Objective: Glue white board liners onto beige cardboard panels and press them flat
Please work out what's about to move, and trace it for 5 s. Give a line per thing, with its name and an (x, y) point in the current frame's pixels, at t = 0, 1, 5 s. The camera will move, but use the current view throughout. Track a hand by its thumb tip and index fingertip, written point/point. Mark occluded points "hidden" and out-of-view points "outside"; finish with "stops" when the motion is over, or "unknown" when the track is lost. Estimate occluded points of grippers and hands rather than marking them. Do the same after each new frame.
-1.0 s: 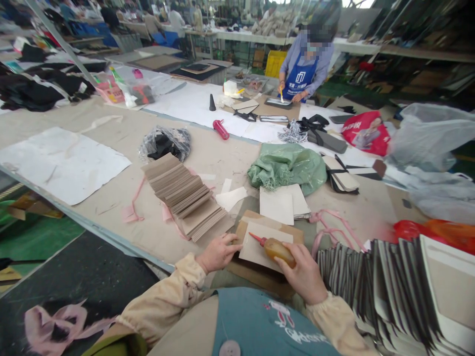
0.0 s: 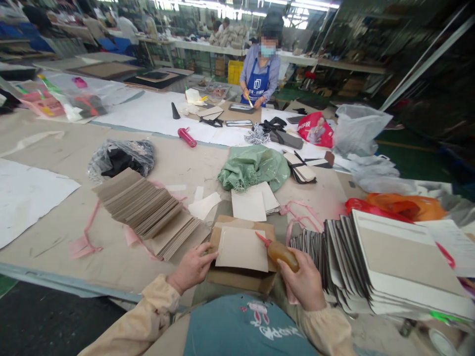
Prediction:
amber glue bottle with red nozzle: (281, 255) (299, 289) hidden
right hand: (283, 260)/(288, 250) (299, 295)/(302, 281) (268, 184)/(268, 185)

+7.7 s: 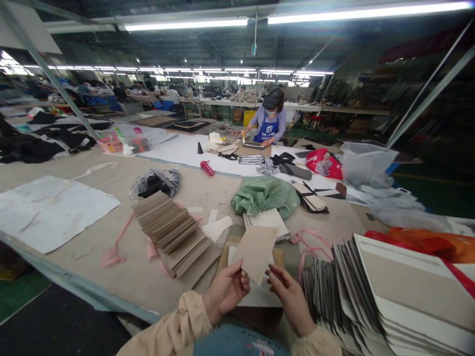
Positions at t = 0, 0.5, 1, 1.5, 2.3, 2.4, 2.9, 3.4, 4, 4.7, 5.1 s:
beige cardboard panel: (255, 252) (270, 261) (265, 251) (262, 268) (252, 271) stops
left hand: (243, 260)/(244, 269) (259, 276)/(254, 284) (243, 273)/(246, 289) (226, 278)/(226, 273) (229, 265)/(227, 273) stops
right hand: (271, 275)/(269, 267) (269, 265)/(269, 261) (290, 268)/(294, 269) (288, 276)/(291, 274) (275, 276)/(278, 278) (274, 275)/(277, 277) (273, 273)/(276, 276) stops

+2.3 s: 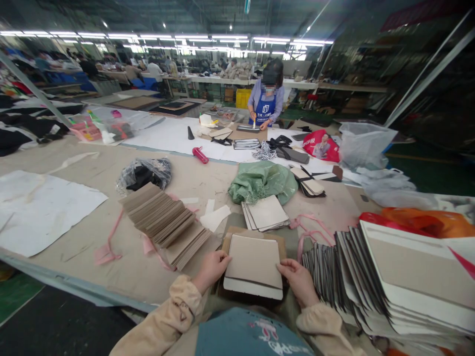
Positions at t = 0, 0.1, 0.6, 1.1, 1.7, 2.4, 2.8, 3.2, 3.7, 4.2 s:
left hand: (230, 257)/(229, 265) (230, 257)/(228, 265) (229, 259)/(227, 266) (230, 258)/(227, 265) (230, 258)/(227, 265) (230, 258)/(226, 264) (230, 258)/(226, 263) (230, 259)/(226, 263) (230, 260)/(226, 262) (261, 291)/(256, 256)

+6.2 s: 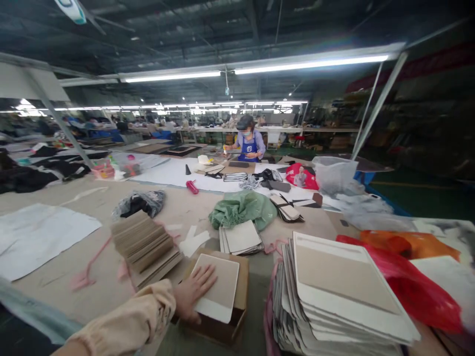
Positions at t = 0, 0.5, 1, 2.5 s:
amber glue bottle with red nozzle: hidden hidden (254, 322) (228, 287)
left hand: (198, 325)/(218, 277) (206, 310)/(217, 276) (183, 307)/(197, 280) (186, 304)/(198, 281)

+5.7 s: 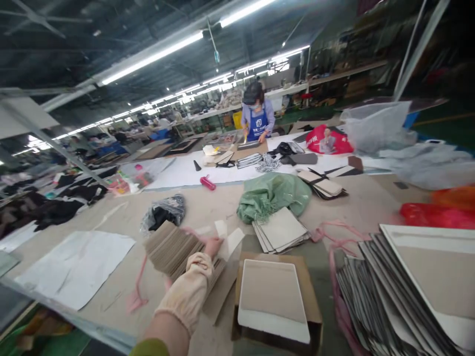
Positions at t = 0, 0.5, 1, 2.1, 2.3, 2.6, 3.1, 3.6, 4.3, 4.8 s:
narrow white strip: hidden hidden (227, 260) (292, 329) (276, 313) (271, 316) (270, 272) (268, 269) (263, 268) (263, 268)
small bunch of white strips: (231, 242) (231, 242) (227, 254) (234, 237) (230, 244) stops

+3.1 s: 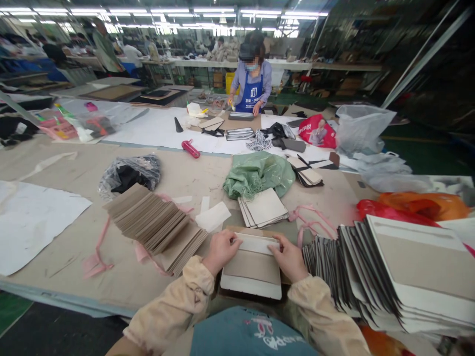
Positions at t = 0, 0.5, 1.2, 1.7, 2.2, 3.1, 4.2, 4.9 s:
left hand: (240, 240)/(235, 244) (238, 238)/(233, 240) (242, 270)/(248, 261) (242, 272)/(247, 262) (242, 272)/(246, 264) (242, 272)/(243, 265) (240, 272)/(244, 260) (235, 274)/(241, 263)
right hand: (272, 245)/(273, 237) (270, 243)/(271, 235) (254, 257)/(253, 241) (248, 265)/(251, 245) (251, 264)/(251, 245) (250, 264)/(252, 242) (259, 264)/(268, 243) (276, 240)/(272, 243)

